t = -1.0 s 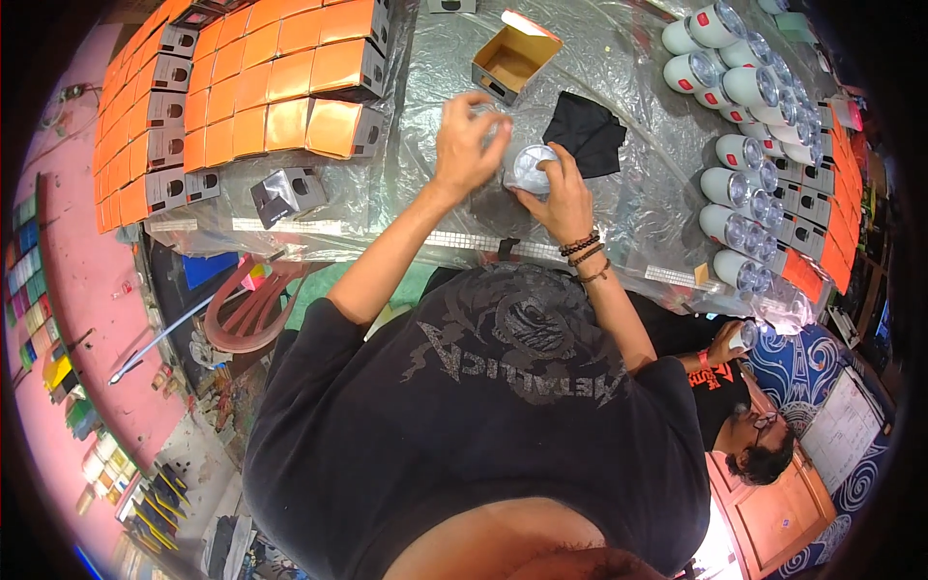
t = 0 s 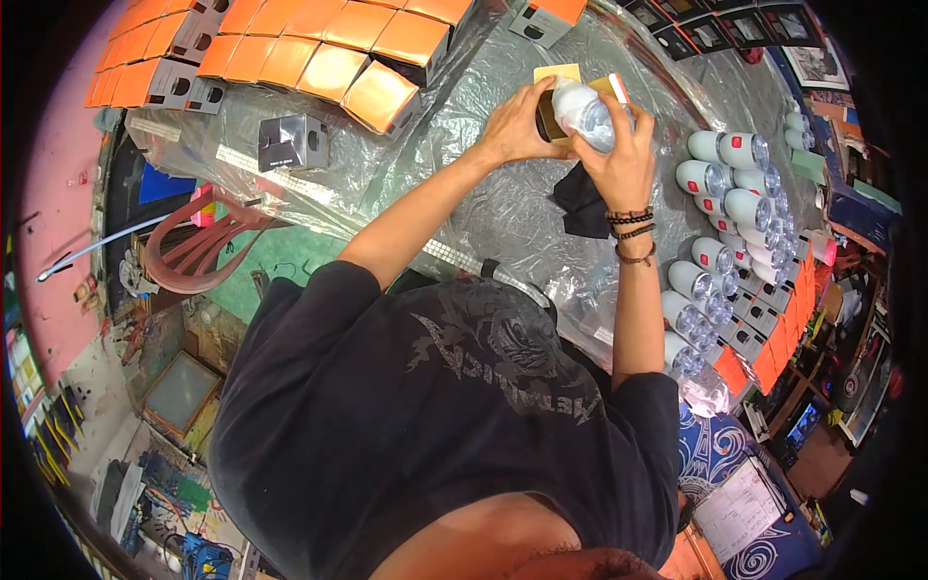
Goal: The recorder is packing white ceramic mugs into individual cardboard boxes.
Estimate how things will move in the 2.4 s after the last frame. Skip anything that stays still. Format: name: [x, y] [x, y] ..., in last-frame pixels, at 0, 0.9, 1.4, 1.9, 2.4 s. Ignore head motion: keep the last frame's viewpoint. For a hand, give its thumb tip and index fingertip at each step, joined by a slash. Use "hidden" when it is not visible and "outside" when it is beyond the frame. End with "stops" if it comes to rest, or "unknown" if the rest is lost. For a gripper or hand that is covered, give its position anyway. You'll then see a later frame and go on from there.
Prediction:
white mug with clear lid: [584, 115] [559, 108] [558, 112] [567, 121] hidden
left hand: [571, 158]/[550, 79] [567, 156]/[546, 79] [561, 162]/[532, 76] [568, 148]/[564, 99] [561, 136]/[558, 99]
right hand: [575, 130]/[605, 94] [551, 120]/[574, 89] [566, 114]/[567, 109] [596, 134]/[593, 116] [610, 109]/[625, 94]

